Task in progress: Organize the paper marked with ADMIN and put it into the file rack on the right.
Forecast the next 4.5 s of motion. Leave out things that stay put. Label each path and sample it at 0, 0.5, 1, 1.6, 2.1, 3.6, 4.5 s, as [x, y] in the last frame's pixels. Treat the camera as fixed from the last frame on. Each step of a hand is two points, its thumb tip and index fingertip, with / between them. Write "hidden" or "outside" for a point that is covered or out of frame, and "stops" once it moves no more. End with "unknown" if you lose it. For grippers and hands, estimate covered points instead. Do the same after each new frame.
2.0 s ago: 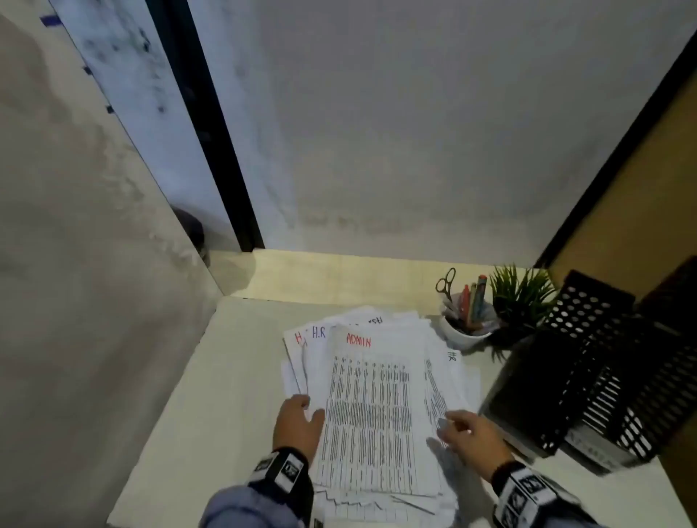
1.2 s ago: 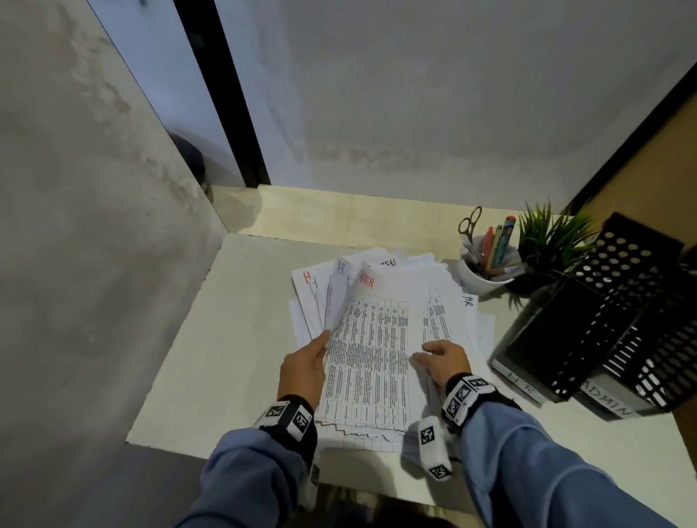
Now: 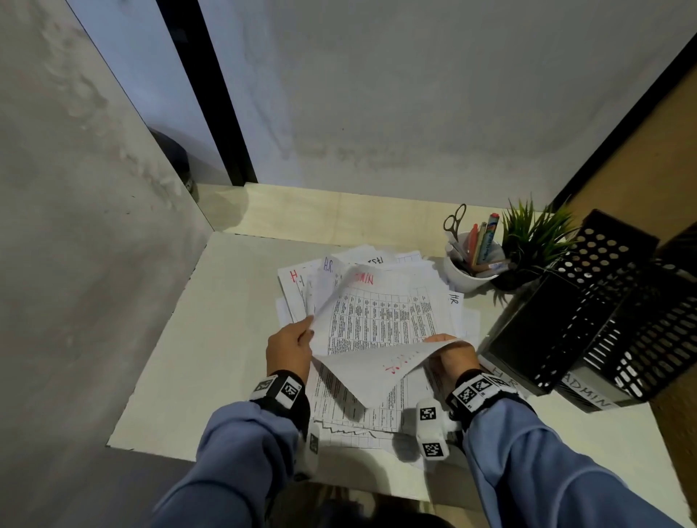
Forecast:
white sheets marked ADMIN: [379, 368] [386, 358] [401, 373] [409, 370] [401, 351] outside [676, 323]
left hand: [308, 331]/[310, 317] [317, 342]/[331, 344] [337, 337]/[341, 341] [339, 352]/[359, 350] [338, 327]/[341, 332] [616, 274]/[639, 300] [669, 346]/[642, 345]
right hand: [433, 351]/[427, 340] [434, 352]/[432, 345] [452, 367]/[449, 360] [456, 376]/[455, 370] [456, 341]/[460, 334] outside [695, 363]/[695, 336]

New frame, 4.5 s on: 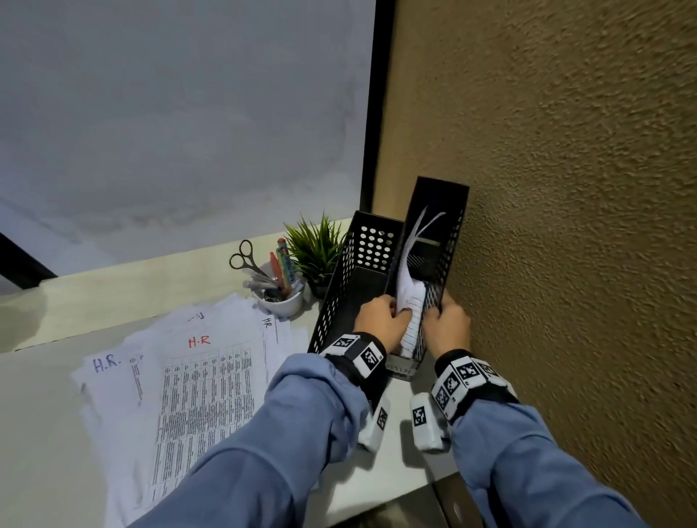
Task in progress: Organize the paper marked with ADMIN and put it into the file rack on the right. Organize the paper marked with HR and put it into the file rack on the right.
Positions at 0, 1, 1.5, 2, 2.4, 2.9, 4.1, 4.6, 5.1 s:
white sheets marked HR: [205, 408] [205, 408] [209, 422] [201, 401] [200, 418] [212, 435] [198, 391] [190, 393] [278, 282]
left hand: [409, 307]/[400, 311] [190, 435]/[152, 428] [164, 447]/[160, 438] [124, 416]/[138, 422] [123, 435]/[138, 413] [117, 429]/[94, 429] [149, 412]/[152, 394] [152, 408]/[150, 405] [226, 277]/[236, 279]
right hand: [435, 311]/[435, 288] [266, 415]/[262, 406] [257, 388]/[264, 370] [263, 362]/[256, 359] [260, 378]/[248, 375] [264, 396]/[243, 390] [235, 355]/[239, 343] [233, 387]/[232, 386] [329, 378]/[330, 376]

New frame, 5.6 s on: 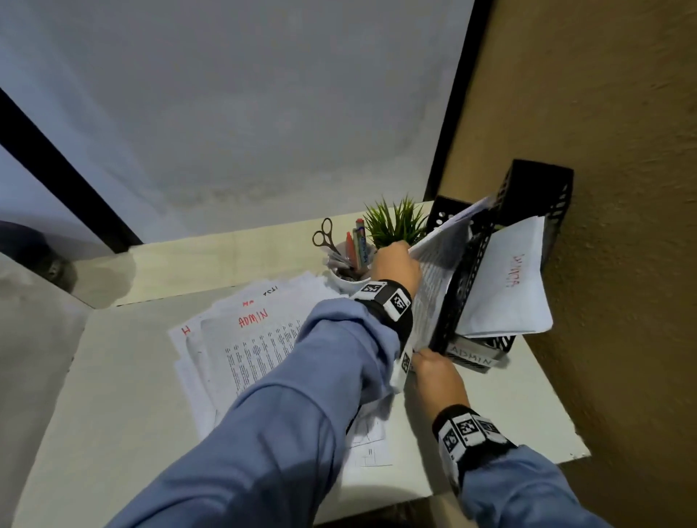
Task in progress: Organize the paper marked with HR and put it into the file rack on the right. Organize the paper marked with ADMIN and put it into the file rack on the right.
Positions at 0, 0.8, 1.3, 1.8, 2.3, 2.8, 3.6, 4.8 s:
white sheets marked HR: [438, 272] [432, 289] stops
white sheets marked ADMIN: [259, 357] [259, 357] [259, 357] [244, 390] [250, 388] [265, 394] [274, 385] [426, 240]
left hand: [409, 262]/[408, 261] [264, 359]/[233, 359] [243, 397]/[217, 398] [227, 391]/[198, 380] [229, 373]/[231, 380] [213, 374]/[198, 371] [212, 351]/[225, 348] [371, 252]/[391, 259]
right hand: [427, 409]/[413, 386] [357, 374]/[350, 362] [323, 391]/[339, 369] [331, 386]/[316, 386] [328, 390]/[317, 356] [320, 378]/[309, 378] [327, 360]/[334, 338] [509, 275]/[534, 260]

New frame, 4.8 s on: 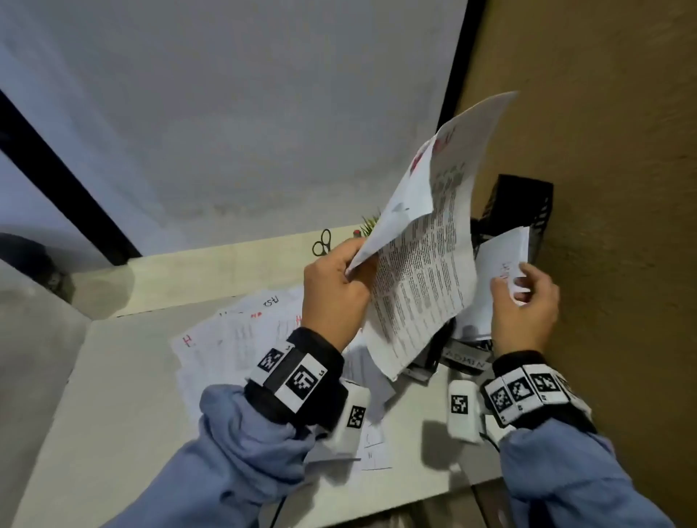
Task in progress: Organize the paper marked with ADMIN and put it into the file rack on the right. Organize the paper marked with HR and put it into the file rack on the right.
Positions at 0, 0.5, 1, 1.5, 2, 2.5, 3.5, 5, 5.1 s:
white sheets marked ADMIN: [423, 245] [549, 239] [527, 254] [489, 280] [502, 287] stops
white sheets marked HR: [259, 340] [259, 340] [259, 340] [259, 340] [259, 340] [284, 387] [279, 402] [268, 330] [265, 315]
left hand: [372, 256]/[391, 262] [479, 260]/[489, 231] [492, 312]/[498, 280] [436, 308]/[450, 296] [295, 398]/[255, 381] [274, 407]/[276, 402] [232, 402]/[230, 403] [240, 343]/[234, 343] [229, 338]/[219, 329]
right hand: [498, 279]/[520, 264] [517, 296]/[522, 297] [567, 269]/[570, 263] [519, 274]/[535, 234] [358, 379]/[353, 363] [350, 378]/[356, 369] [348, 399]/[346, 392] [333, 330]/[324, 318] [328, 324]/[324, 308]

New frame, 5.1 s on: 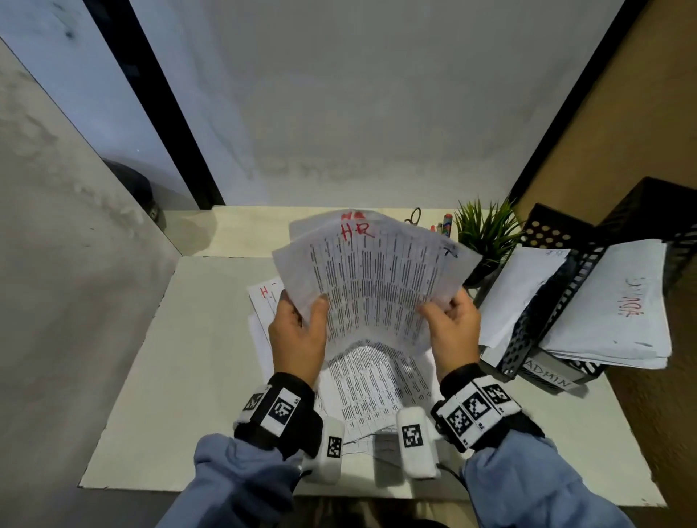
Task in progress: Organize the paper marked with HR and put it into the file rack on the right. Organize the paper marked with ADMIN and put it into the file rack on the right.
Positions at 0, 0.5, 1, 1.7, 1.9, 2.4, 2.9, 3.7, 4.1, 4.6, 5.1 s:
white sheets marked HR: [518, 296] [518, 296] [518, 296] [548, 262] [528, 269] [504, 316] stops
white sheets marked HR: [376, 285] [410, 261] [498, 257] [519, 283] [505, 284] [509, 273] stops
white sheets marked ADMIN: [370, 386] [370, 386] [370, 386] [370, 386] [370, 386] [370, 386] [370, 386] [365, 387] [375, 383] [364, 372] [359, 381]
left hand: [322, 300]/[315, 289] [343, 300]/[336, 324] [451, 245]/[458, 252] [507, 282]/[493, 290] [499, 290]/[486, 285] [338, 346]/[320, 344] [333, 365]/[316, 365] [304, 358]/[307, 356] [350, 358]/[340, 359] [312, 349]/[318, 350] [299, 363]/[313, 361]
right hand: [420, 306]/[423, 289] [457, 310]/[454, 299] [507, 330]/[507, 325] [524, 309]/[534, 275] [515, 316]/[520, 290] [436, 329]/[435, 331] [424, 376]/[424, 373] [418, 367]/[411, 358] [422, 373]/[413, 365] [417, 358]/[417, 352] [408, 358]/[407, 344]

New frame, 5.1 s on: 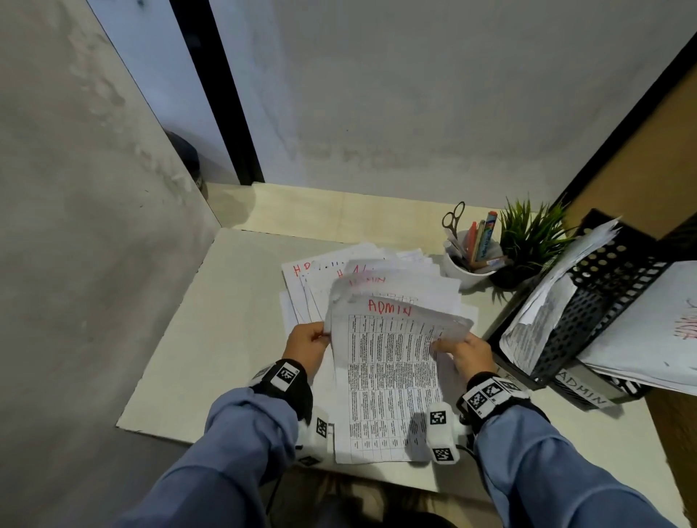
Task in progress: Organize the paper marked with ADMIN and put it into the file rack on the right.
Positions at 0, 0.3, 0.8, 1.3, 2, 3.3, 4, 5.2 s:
white sheets marked ADMIN: [390, 365] [394, 361] [395, 366] [404, 359] [463, 319] outside outside outside
left hand: [326, 342]/[340, 342] [326, 350]/[343, 340] [319, 352]/[342, 330] [358, 303]/[346, 308] [375, 314]/[372, 323] [666, 350]/outside [642, 351]/[650, 328] [636, 332]/[643, 300]
right hand: [436, 351]/[437, 338] [439, 350]/[439, 332] [433, 354]/[438, 342] [443, 339]/[462, 320] [438, 331]/[434, 329] outside outside outside

